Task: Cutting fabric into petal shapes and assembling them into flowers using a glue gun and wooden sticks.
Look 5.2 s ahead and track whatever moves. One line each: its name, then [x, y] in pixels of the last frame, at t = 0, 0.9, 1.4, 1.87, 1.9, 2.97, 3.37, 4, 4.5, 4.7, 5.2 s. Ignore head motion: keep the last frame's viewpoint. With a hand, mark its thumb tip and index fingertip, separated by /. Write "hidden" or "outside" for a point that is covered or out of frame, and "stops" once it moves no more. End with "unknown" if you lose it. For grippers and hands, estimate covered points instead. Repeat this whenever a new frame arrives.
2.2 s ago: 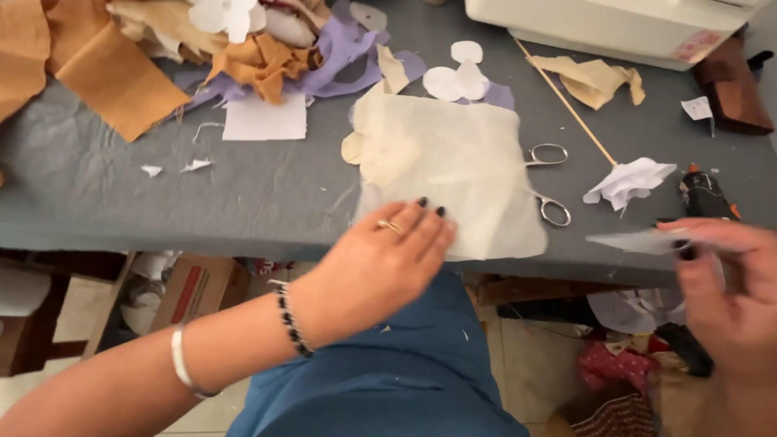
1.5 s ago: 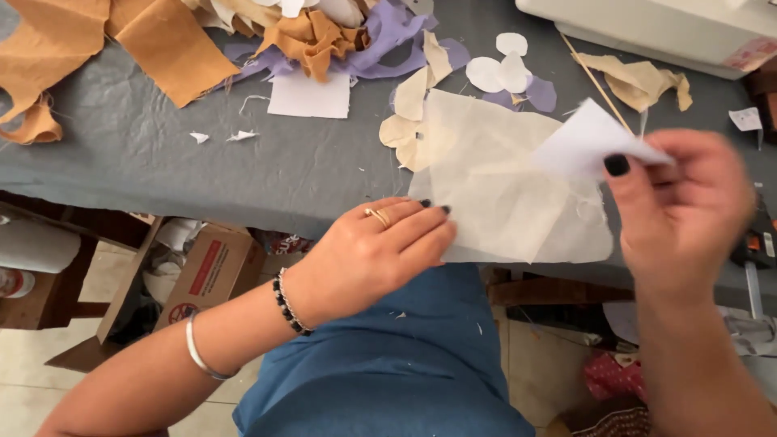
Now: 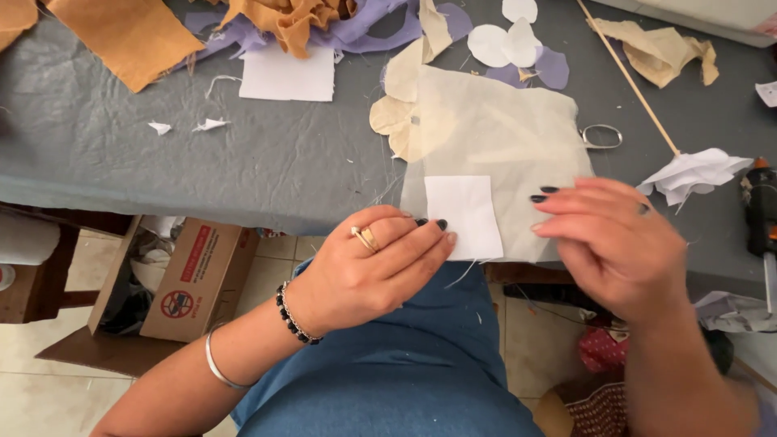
large sheer cream fabric sheet: [498, 152] [511, 171] [490, 190] [488, 203] [490, 207] [501, 241] [495, 247] [480, 240] [470, 232] [482, 228] [495, 225]
white fabric square: [465, 216] [462, 232] [498, 199] [447, 265] [447, 271] [457, 302] [453, 301] [438, 299] [433, 297] [449, 289] [459, 276]
silver scissors: [590, 141] [590, 141] [590, 141] [590, 141] [590, 141] [590, 141] [590, 141] [556, 149] [536, 234] [526, 272] [500, 382]
left hand: [439, 247]/[447, 240] [426, 256]/[441, 245] [425, 249]/[434, 245] [423, 308]/[420, 325] [421, 288]/[424, 325] [442, 305]/[468, 272] [443, 305]/[463, 267] [420, 302]/[450, 273] [431, 300]/[444, 260] [435, 295]/[463, 260] [454, 292]/[472, 245]
right hand: [559, 219]/[541, 232] [503, 273]/[494, 262] [554, 251]/[552, 231] [480, 305]/[476, 299] [479, 307]/[473, 301] [508, 341]/[513, 349] outside [609, 178]/[591, 116] [713, 306]/[701, 258] [606, 420]/[601, 363] outside/[493, 403]

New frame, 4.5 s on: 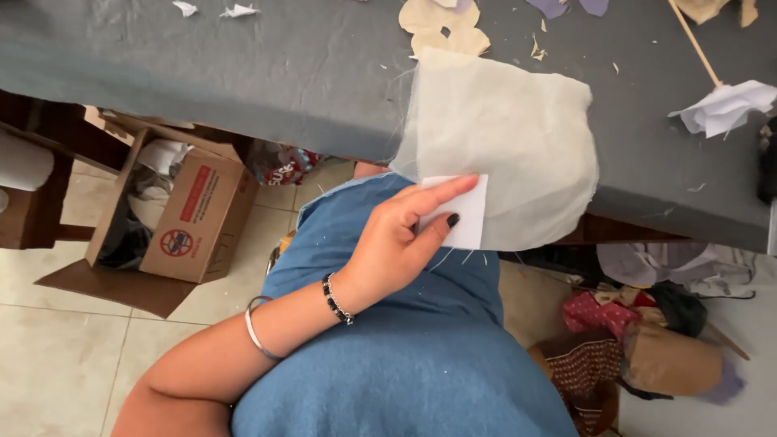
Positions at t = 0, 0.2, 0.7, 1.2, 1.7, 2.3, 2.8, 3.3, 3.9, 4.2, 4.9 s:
large sheer cream fabric sheet: [500, 148] [512, 144] [527, 140] [523, 145] [525, 151] [525, 148] [522, 149] [522, 147] [519, 152] [514, 158] [511, 159]
white fabric square: [456, 212] [474, 206] [485, 192] [486, 203] [484, 205] [486, 204] [484, 204] [479, 203] [481, 214] [479, 224] [472, 223]
silver scissors: [558, 163] [546, 199] [515, 293] [511, 274] [507, 272] [507, 270] [506, 271] [505, 268] [507, 264] stops
left hand: [454, 217]/[471, 175] [457, 213]/[492, 174] [477, 209]/[503, 158] [474, 219]/[507, 170] [470, 223]/[505, 174] [473, 221]/[505, 172] [473, 220]/[502, 169] [472, 222]/[501, 169] [469, 231]/[502, 180] [468, 238]/[505, 191] [457, 239]/[491, 183]
right hand: [710, 250]/[705, 207] [599, 348]/[597, 301] [511, 357]/[496, 328] [500, 335]/[485, 313] [494, 334]/[480, 303] [492, 330]/[483, 311] [487, 330]/[485, 314] [477, 323]/[487, 315] [486, 327]/[484, 310] [488, 321]/[484, 305] [480, 319]/[488, 310]

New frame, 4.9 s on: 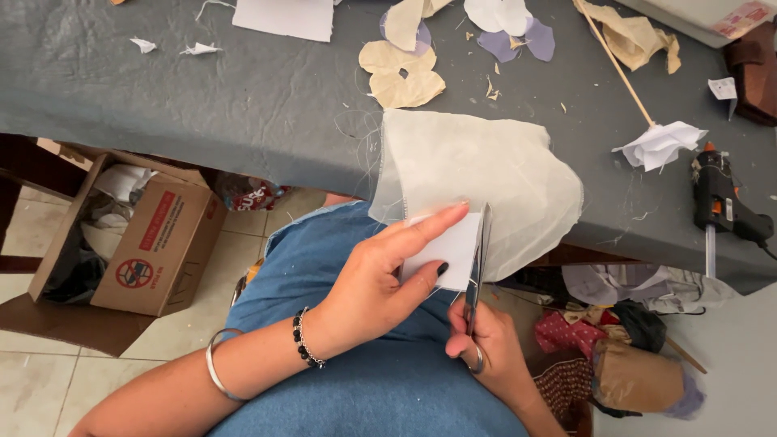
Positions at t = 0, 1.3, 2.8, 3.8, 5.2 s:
large sheer cream fabric sheet: [478, 188] [444, 180] [481, 84] [469, 92] [465, 67]
white fabric square: [443, 250] [468, 108] outside [452, 10] outside
silver scissors: [474, 286] [564, 182] [536, 72] [522, 35] outside
left hand: [429, 266]/[460, 211] [439, 92]/[535, 104] outside [432, 5]/outside outside
right hand: [454, 345]/[462, 335] [586, 271]/[559, 245] [539, 138]/[550, 145] [535, 97]/[537, 114] [504, 16]/outside

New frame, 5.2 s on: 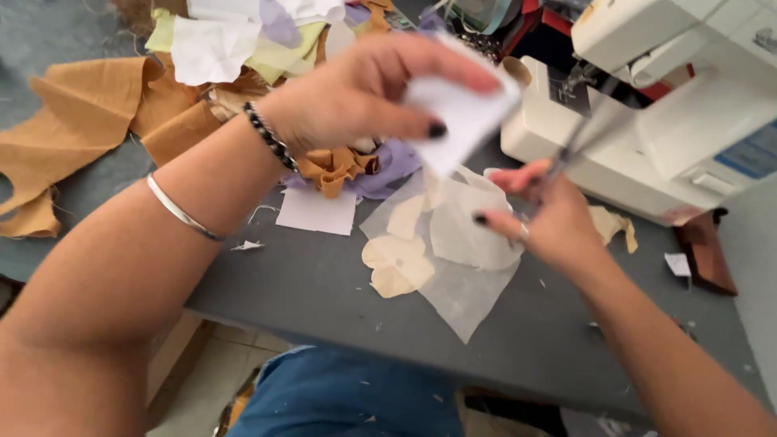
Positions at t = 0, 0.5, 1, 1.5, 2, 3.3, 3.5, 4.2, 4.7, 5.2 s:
large sheer cream fabric sheet: [452, 249] [547, 164] [550, 175] stops
white fabric square: [459, 109] [430, 84] [475, 147] [511, 186] [534, 207] [474, 285] stops
silver scissors: [565, 155] [642, 92] [511, 221] [501, 252] [501, 252] [501, 252] [501, 252] [501, 252] [483, 224] [492, 180]
small sheer fabric piece: [504, 103] [477, 82] [519, 158] [481, 175] [500, 183] [513, 190] [524, 194] [492, 200] [451, 152] [447, 145]
left hand: [435, 130]/[488, 96] [429, 109]/[459, 57] [458, 170]/[491, 108] [500, 204]/[511, 108] [485, 183]/[493, 170] [488, 195]/[482, 190] [494, 200]/[487, 193] [482, 207]/[476, 201] [478, 165]/[472, 134] [474, 137]/[462, 125]
right hand: [482, 217]/[516, 194] [597, 121]/[626, 103] [530, 270]/[528, 222] [581, 188]/[543, 177] [554, 209]/[571, 182] [507, 225]/[513, 218] [550, 209]/[549, 201] [531, 236]/[532, 221] [514, 274]/[511, 240] [470, 231]/[462, 211]

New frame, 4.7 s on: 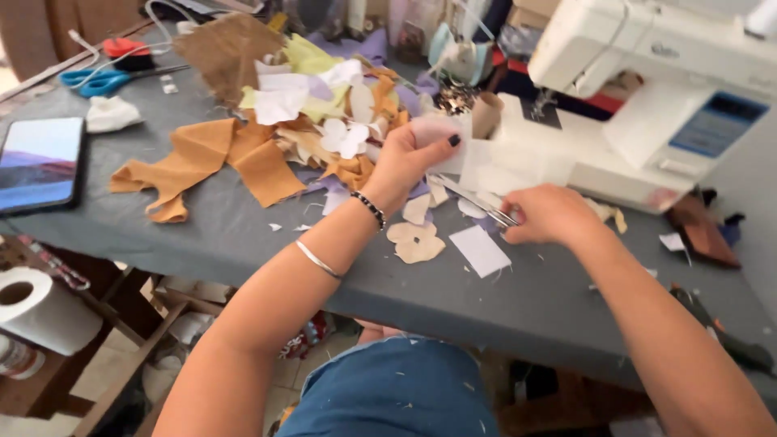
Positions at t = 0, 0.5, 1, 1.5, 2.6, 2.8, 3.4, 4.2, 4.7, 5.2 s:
silver scissors: [480, 204] [478, 164] [466, 163] [462, 165] [463, 164] [464, 163] [468, 163] [523, 140] [544, 140] [547, 152]
small sheer fabric piece: [442, 140] [437, 133] [438, 135] [433, 130] [432, 134] [432, 134] [437, 137] [456, 158] [479, 174] [476, 170]
left hand: [461, 145]/[455, 127] [453, 123]/[446, 120] [451, 122]/[444, 121] [451, 118]/[446, 118] [448, 122]/[444, 121] [450, 121]/[446, 120] [452, 133]/[449, 129] [470, 160]/[469, 151] [472, 188]/[474, 152] [468, 166]/[477, 153]
right hand: [510, 238]/[505, 216] [468, 205]/[461, 193] [448, 206]/[453, 205] [454, 219]/[450, 212] [444, 206]/[455, 211] [444, 208]/[456, 213] [451, 208]/[460, 210] [513, 171]/[489, 174] [487, 177]/[512, 170] [485, 173]/[506, 170]

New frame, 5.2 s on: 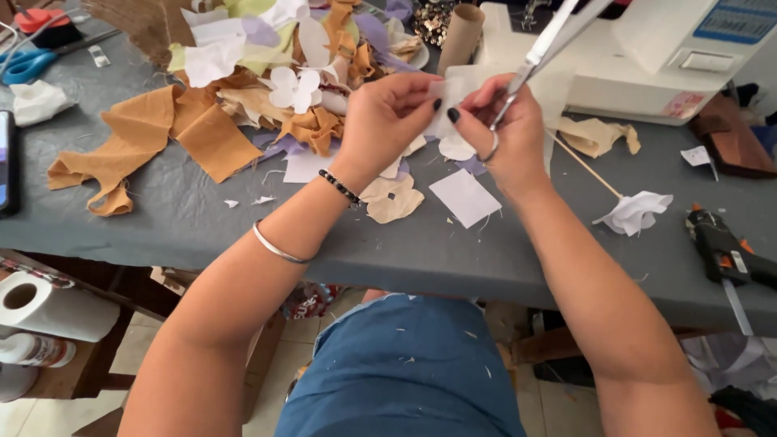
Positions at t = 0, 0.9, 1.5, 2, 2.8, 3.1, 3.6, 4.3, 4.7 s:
small sheer fabric piece: [444, 107] [442, 104] [449, 107] [446, 117] [444, 113] [444, 113] [437, 107] [447, 100] [465, 105]
left hand: [435, 103]/[443, 85] [434, 106]/[442, 73] [438, 109]/[452, 96] [422, 109]/[446, 108] [439, 111]/[449, 107] [438, 113]/[451, 101] [425, 117]/[432, 92] [441, 113]/[438, 94] [448, 118]/[463, 117]

